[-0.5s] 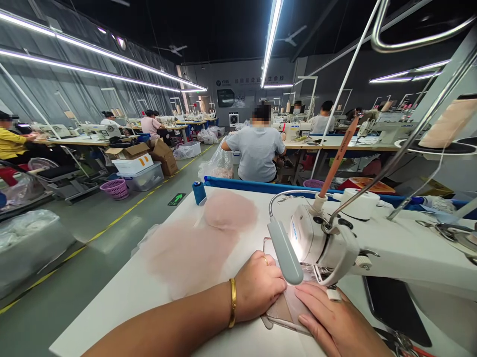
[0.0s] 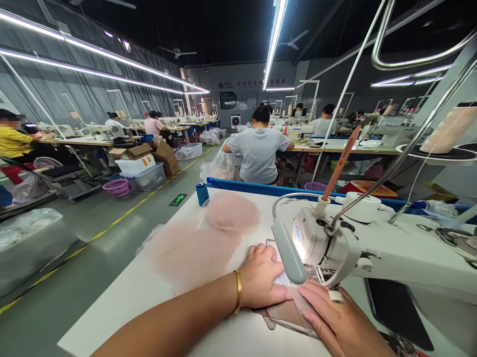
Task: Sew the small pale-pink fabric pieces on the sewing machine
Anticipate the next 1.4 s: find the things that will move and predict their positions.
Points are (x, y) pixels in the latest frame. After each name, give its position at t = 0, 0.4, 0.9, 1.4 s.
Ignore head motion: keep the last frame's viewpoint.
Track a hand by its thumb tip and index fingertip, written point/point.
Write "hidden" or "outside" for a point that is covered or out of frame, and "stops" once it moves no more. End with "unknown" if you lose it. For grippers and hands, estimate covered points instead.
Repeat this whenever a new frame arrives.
brown cardboard folding template: (288, 315) (295, 318) (301, 320) (302, 318)
left hand: (291, 298)/(280, 274) (295, 346)/(282, 312) (292, 337)/(277, 323) (292, 324)/(281, 316)
right hand: (311, 308)/(299, 289) (313, 317)/(295, 297) (325, 322)/(302, 311) (323, 315)/(299, 302)

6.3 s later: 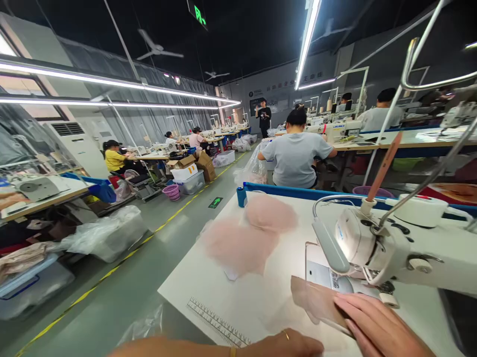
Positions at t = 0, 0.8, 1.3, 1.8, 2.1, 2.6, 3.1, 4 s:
sheer pale-pink fabric piece: (287, 319) (312, 334) (318, 290) (330, 310) (338, 311) (340, 311) stops
brown cardboard folding template: hidden (324, 303) (331, 302) (338, 301) (339, 300) stops
left hand: outside (279, 308)/(271, 303) (334, 312)/(315, 295) (338, 307)/(330, 302) (343, 306)/(332, 305) (343, 309)/(334, 303) (344, 308)/(337, 306) (349, 312)/(356, 300)

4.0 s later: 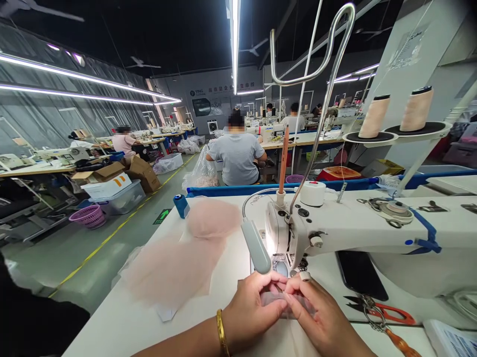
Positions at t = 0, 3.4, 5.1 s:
sheer pale-pink fabric piece: (280, 309) (270, 281) (280, 308)
left hand: (285, 306)/(290, 289) (278, 293)/(271, 299) (279, 346)/(267, 318)
right hand: (290, 293)/(287, 301) (278, 276)/(279, 276) (289, 354)/(279, 310)

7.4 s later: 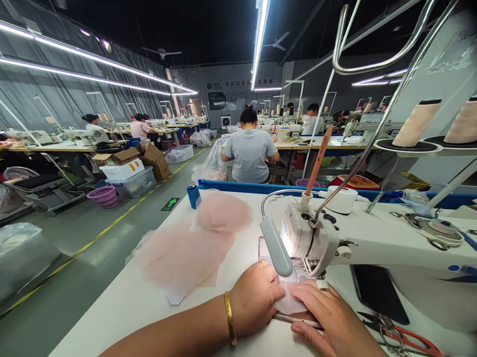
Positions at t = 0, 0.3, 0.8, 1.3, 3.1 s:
sheer pale-pink fabric piece: (291, 296) (287, 292) (291, 297) (287, 291) (282, 274)
brown cardboard folding template: (300, 315) (300, 315) (300, 315) (300, 315) (284, 306)
left hand: (276, 302)/(275, 302) (286, 294)/(285, 303) (277, 309)/(279, 313) (274, 298)/(273, 305) (278, 280)/(273, 286)
right hand: (293, 320)/(292, 297) (300, 295)/(288, 294) (300, 309)/(302, 322) (301, 307)/(290, 300) (299, 291)/(289, 274)

